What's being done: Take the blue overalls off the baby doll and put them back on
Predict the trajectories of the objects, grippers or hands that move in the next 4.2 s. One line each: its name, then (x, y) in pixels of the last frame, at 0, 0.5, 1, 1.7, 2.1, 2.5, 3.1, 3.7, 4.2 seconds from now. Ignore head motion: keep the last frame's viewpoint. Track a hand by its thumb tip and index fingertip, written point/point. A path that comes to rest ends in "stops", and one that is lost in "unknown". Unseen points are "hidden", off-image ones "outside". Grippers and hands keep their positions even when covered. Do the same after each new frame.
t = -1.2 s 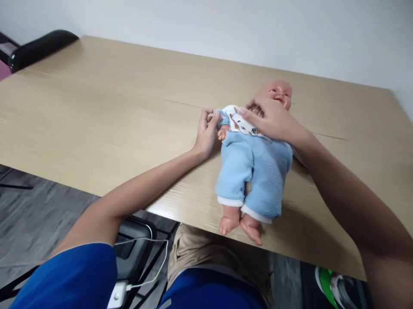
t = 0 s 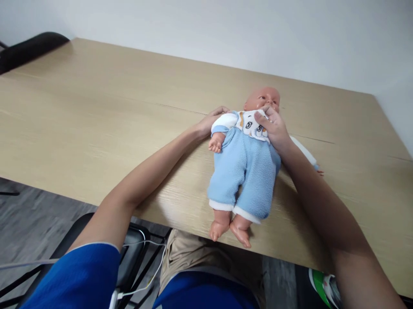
right hand: (252, 111)/(259, 116) (253, 106)/(263, 116) (260, 123)/(270, 132) (260, 124)/(271, 132) (258, 124)/(268, 131) (260, 122)/(268, 128) (295, 170)/(302, 161) (304, 133)/(322, 124) (276, 142)/(278, 134)

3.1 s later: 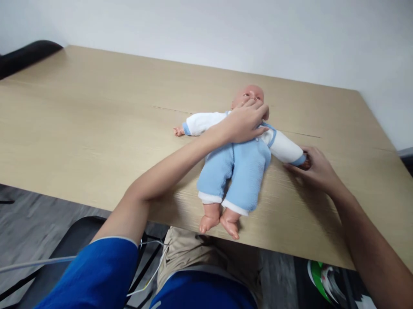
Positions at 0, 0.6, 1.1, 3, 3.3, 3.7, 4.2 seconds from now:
left hand: (263, 129)/(266, 122) (277, 130)/(279, 131) (276, 129)/(274, 127) (252, 121)/(260, 118) (256, 122)/(262, 120) (253, 121)/(257, 120) (254, 122)/(259, 115)
right hand: (284, 165)/(292, 156) (288, 128)/(306, 118) (263, 138)/(266, 130) unknown

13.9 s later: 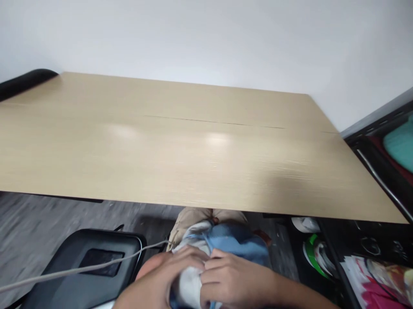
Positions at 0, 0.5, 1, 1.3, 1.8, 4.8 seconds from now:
baby doll in white top: (197, 273) (208, 269) (205, 270) (203, 271) (204, 273) (207, 276)
blue overalls: (240, 243) (235, 253) (237, 264) (236, 263) hidden (228, 219)
left hand: outside/(204, 266) (182, 307)/(189, 283) unknown
right hand: (201, 307)/(206, 305) (245, 293)/(252, 301) (201, 235)/(197, 233) (191, 238)/(191, 236) unknown

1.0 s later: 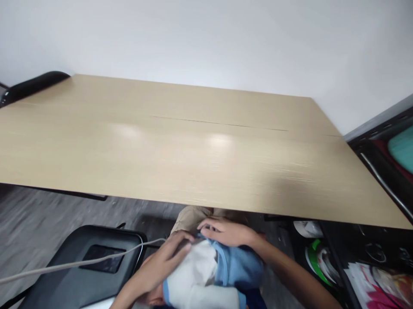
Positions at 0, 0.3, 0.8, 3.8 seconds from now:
blue overalls: (237, 264) (236, 264) hidden (229, 220)
right hand: (202, 234)/(197, 233) (191, 238)/(192, 235) unknown

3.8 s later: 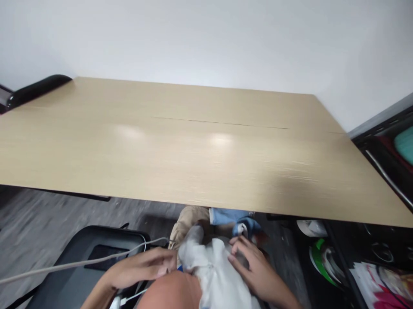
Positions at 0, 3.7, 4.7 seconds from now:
baby doll in white top: (210, 275) (221, 150) (221, 142)
right hand: (228, 256)/(230, 260) (244, 151)/(252, 143) (245, 155)/(252, 144)

